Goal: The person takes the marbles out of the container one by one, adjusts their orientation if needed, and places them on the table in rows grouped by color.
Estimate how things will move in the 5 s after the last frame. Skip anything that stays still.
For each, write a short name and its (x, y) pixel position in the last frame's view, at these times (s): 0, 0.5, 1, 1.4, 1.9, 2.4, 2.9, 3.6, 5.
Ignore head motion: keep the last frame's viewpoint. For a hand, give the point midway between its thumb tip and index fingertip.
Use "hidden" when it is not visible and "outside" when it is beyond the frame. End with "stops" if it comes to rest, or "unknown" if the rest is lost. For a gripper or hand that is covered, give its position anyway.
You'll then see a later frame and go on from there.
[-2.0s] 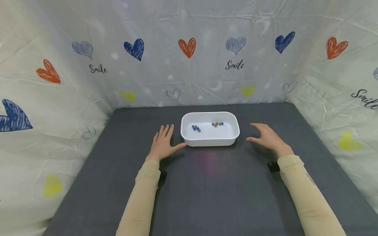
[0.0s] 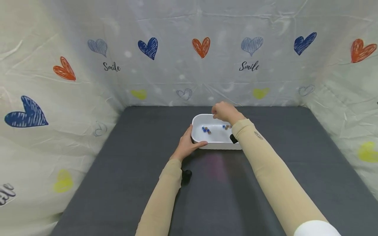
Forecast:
blue marble: (209, 131) (209, 131) (209, 131) (209, 131) (209, 131) hidden hidden (213, 133) (212, 160)
right hand: (202, 117) (196, 123) (196, 127) (195, 128) (195, 128) (195, 129) (197, 123) (203, 135) (201, 159)

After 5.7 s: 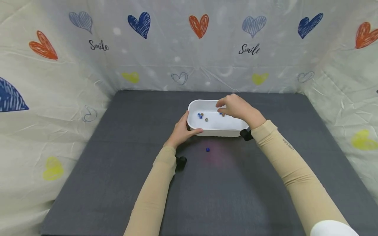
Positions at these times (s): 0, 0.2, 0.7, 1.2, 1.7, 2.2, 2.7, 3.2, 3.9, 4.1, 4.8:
blue marble: (221, 113) (221, 113) (221, 113) hidden hidden hidden (221, 116) (221, 139) (218, 148) stops
right hand: (205, 111) (205, 105) (207, 110) (209, 113) (207, 111) (207, 113) (209, 117) (209, 140) (207, 148) stops

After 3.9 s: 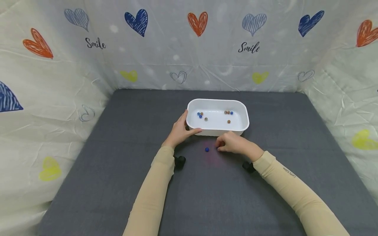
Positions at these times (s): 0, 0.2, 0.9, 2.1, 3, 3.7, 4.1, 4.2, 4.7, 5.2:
blue marble: (232, 113) (232, 113) (232, 113) (232, 113) hidden hidden (232, 105) (234, 104) (230, 136) (227, 148)
right hand: (206, 148) (205, 149) (205, 147) (219, 106) (216, 108) (217, 111) (220, 106) (222, 106) (219, 136) (217, 148)

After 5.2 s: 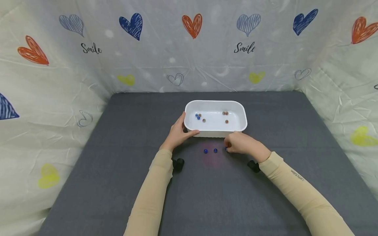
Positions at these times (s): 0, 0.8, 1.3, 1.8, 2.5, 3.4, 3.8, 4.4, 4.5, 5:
blue marble: (198, 118) (198, 118) (198, 118) (198, 118) hidden (203, 106) (217, 117) (237, 142) (238, 143) (237, 150)
right hand: (215, 149) (215, 147) (204, 106) (185, 111) (188, 119) (191, 108) (205, 120) (223, 143) (224, 144) (224, 150)

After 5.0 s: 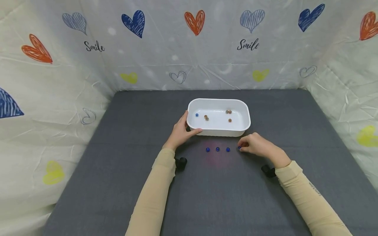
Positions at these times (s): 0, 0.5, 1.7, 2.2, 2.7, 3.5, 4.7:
right hand: (226, 148) (225, 148) (225, 143) (219, 130) (210, 115) (193, 109) (184, 116)

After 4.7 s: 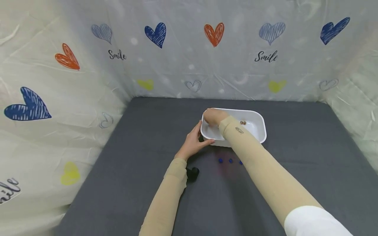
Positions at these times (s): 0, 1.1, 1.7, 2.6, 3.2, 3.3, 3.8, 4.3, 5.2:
blue marble: hidden (221, 115) (255, 121) (267, 156) (265, 159) stops
right hand: (198, 123) (210, 115) (243, 121) (254, 155) (252, 158) (252, 158) (252, 156) (255, 132) (231, 116)

